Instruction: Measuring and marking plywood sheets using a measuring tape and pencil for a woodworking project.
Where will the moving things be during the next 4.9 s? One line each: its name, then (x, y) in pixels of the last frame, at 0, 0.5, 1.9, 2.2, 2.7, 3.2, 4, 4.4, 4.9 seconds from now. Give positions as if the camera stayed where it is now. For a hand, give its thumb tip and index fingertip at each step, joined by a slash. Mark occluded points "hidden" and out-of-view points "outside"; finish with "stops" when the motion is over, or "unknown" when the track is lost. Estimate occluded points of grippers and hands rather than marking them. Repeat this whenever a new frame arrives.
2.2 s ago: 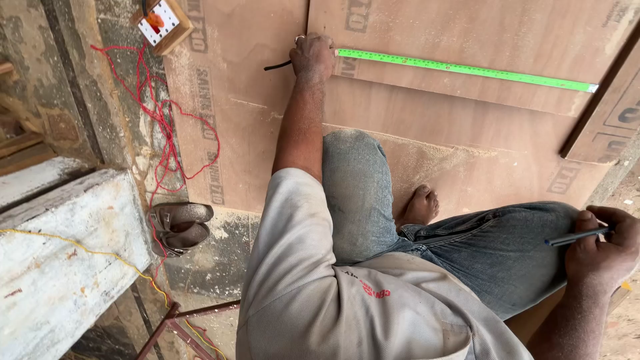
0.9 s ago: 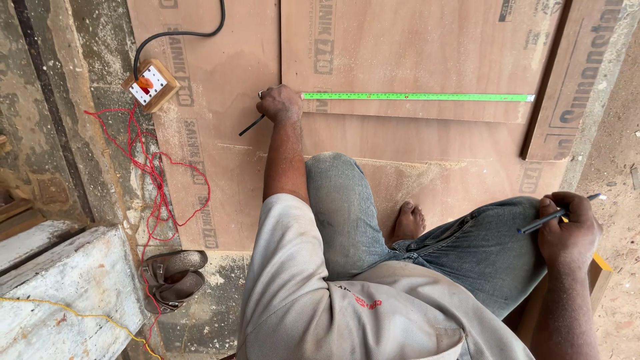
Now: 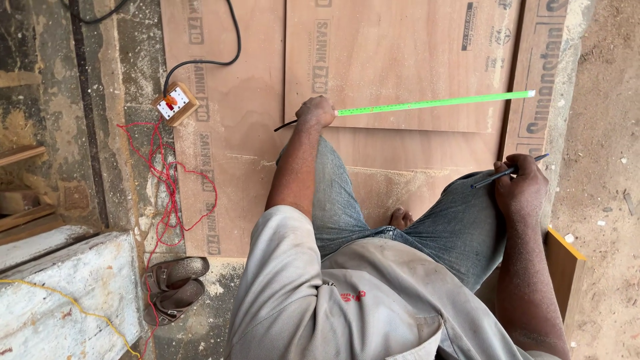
tape measure with green blade: (331, 113) (327, 113) (334, 98) (423, 136) hidden hidden hidden hidden hidden
black pen with blue end: (508, 171) (511, 173) (507, 172) (431, 151) (492, 189) (505, 99) (393, 89) (402, 105) (411, 102)
left hand: (337, 114)/(332, 112) (332, 115)/(329, 114) (337, 98)/(334, 98) (417, 113)/(423, 113) (335, 183)/(306, 155) (320, 204)/(315, 205) (291, 146)/(301, 135) (294, 112)/(293, 104) (290, 109)/(296, 104)
right hand: (497, 165)/(509, 163) (498, 167)/(510, 166) (495, 167)/(507, 164) (415, 153)/(435, 129) (474, 183)/(483, 183) (504, 83)/(514, 81) (380, 90)/(386, 75) (389, 107)/(398, 99) (401, 101)/(411, 92)

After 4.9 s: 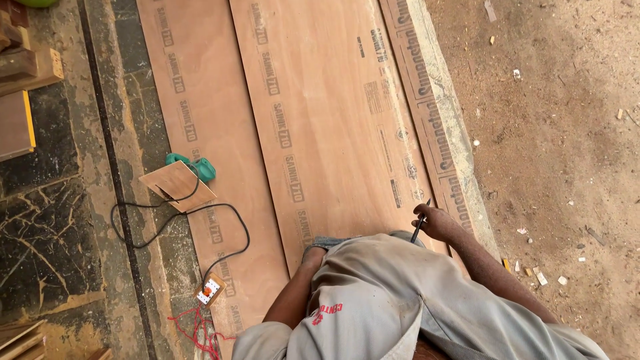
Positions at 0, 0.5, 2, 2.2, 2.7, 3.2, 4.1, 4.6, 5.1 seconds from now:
black pen with blue end: (420, 221) (404, 185) (421, 193) (431, 187) (444, 178) (425, 176) (434, 181) (435, 182) (436, 189)
white paper with sketches: hidden (354, 195) (389, 193) (394, 200) (397, 172) (372, 187) (392, 186) (394, 189) (393, 192)
left hand: (330, 252)/(333, 248) (344, 190)/(349, 192) (371, 200)/(375, 196) (391, 206)/(381, 193) (375, 207)/(372, 199) (360, 171)/(371, 158) (373, 187)/(373, 184) (377, 188)/(376, 187) (378, 189)/(376, 189)
right hand: (412, 222)/(417, 214) (390, 185)/(387, 179) (404, 191)/(412, 186) (413, 184)/(424, 177) (423, 174)/(428, 163) (403, 180)/(411, 159) (413, 175)/(418, 173) (417, 177)/(423, 174) (418, 182)/(423, 180)

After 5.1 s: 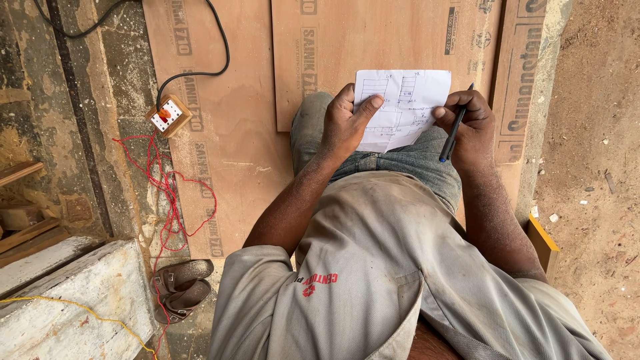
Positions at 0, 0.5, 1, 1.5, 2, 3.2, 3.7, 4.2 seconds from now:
black pen with blue end: (456, 124) (471, 132) (480, 142) (476, 151) (453, 139) (381, 106) (397, 110) (416, 101)
white paper with sketches: (399, 109) (361, 117) (337, 125) (315, 127) (315, 131) (336, 118) (161, 66) (277, 60)
left hand: (380, 100)/(378, 97) (347, 103)/(343, 101) (324, 106)/(317, 106) (299, 109)/(292, 110) (292, 116)/(289, 111) (314, 130)/(304, 116) (125, 74)/(114, 75) (255, 75)/(250, 64)
right hand: (437, 107)/(445, 105) (454, 118)/(461, 115) (467, 127)/(473, 124) (464, 134)/(468, 132) (438, 129)/(437, 125) (368, 107)/(367, 95) (380, 104)/(379, 98) (396, 91)/(397, 85)

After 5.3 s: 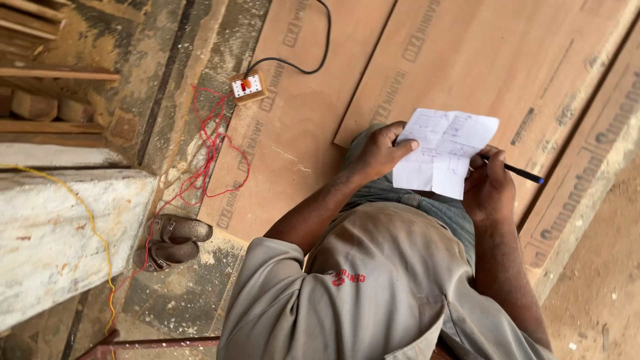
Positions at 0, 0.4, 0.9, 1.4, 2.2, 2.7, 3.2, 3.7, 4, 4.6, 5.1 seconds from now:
black pen with blue end: (513, 169) (514, 167) (516, 167) (515, 166) (490, 169) (483, 171) (455, 180) (575, 122) (541, 216) (471, 265) (496, 250)
white paper with sketches: (442, 151) (437, 146) (441, 147) (439, 149) (435, 170) (435, 163) (388, 160) (370, 161) (359, 162) (340, 163) (351, 153)
left hand: (414, 142)/(414, 134) (408, 141)/(412, 137) (412, 141)/(417, 134) (412, 143)/(416, 134) (415, 143)/(421, 139) (404, 139)/(410, 115) (385, 163)/(392, 147) (312, 225)/(311, 220) (351, 200)/(362, 185) (332, 158)/(334, 155) (342, 152)/(340, 151)
right hand: (501, 150)/(471, 149) (506, 149)/(478, 147) (509, 148)/(479, 145) (508, 148)/(478, 146) (471, 155)/(468, 150) (463, 162)/(477, 150) (440, 167)/(447, 160) (536, 112)/(566, 97) (525, 207)/(540, 199) (456, 258)/(463, 259) (484, 246)/(500, 247)

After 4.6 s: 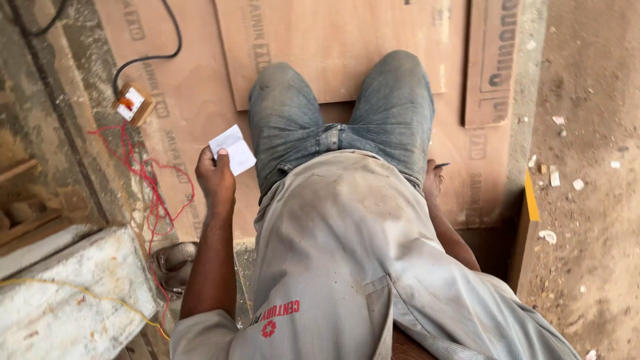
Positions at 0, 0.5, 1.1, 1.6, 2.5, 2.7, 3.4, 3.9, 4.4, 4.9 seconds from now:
tape measure with green blade: hidden (436, 152) (423, 126) (420, 152) (362, 142) (324, 142) (310, 169) (250, 202) (297, 170) (353, 107)
black pen with blue end: (439, 166) (453, 140) (446, 123) (433, 158) (380, 141) (410, 130) (405, 100) (512, 29) (402, 57) (471, 22)
white paper with sketches: (233, 150) (229, 137) (331, 131) (346, 129) stops
left hand: (222, 150)/(225, 145) (220, 142)/(221, 141) (325, 130)/(325, 131) (358, 120)/(358, 120) (364, 150)/(367, 125) (331, 147)/(326, 141) (324, 151)/(321, 155) (268, 188)/(265, 193) (311, 150)/(312, 156) (348, 80)/(356, 90)
right hand: (422, 167)/(430, 163) (440, 143)/(456, 135) (428, 126)/(434, 113) (413, 161)/(427, 135) (372, 152)/(379, 130) (402, 135)/(410, 122) (394, 95)/(399, 89) (512, 17)/(520, 12) (392, 42)/(399, 40) (458, 19)/(479, 14)

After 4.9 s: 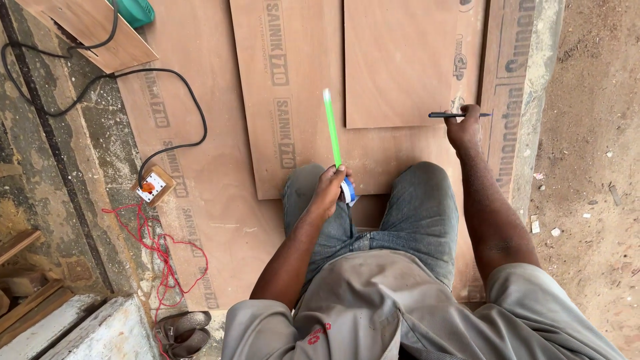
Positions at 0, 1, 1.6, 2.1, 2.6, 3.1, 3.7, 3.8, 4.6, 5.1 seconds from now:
tape measure with green blade: (347, 191) (332, 143) (253, 277) (226, 285) (182, 269) (253, 241) (189, 310) (206, 298) (234, 287) (253, 227)
black pen with blue end: (457, 115) (376, 105) (441, 169) (406, 210) (348, 220) (274, 234) outside (305, 12) (284, 9) (282, 95)
long narrow plywood panel: (402, 62) (329, 32) (229, 196) (223, 166) stops
left hand: (343, 167)/(350, 173) (327, 117)/(327, 121) (239, 265)/(242, 263) (209, 279)/(215, 280) (162, 265)/(163, 253) (267, 260)/(231, 209) (215, 290)/(214, 287) (226, 288)/(228, 285) (252, 279)/(256, 280) (261, 221)/(263, 224)
right hand: (446, 112)/(465, 108) (369, 109)/(379, 104) (433, 168)/(437, 167) (393, 204)/(395, 201) (334, 217)/(338, 210) (268, 240)/(263, 229) (310, 36)/(312, 17) (305, 43)/(307, 30) (286, 18)/(294, 12) (285, 99)/(290, 97)

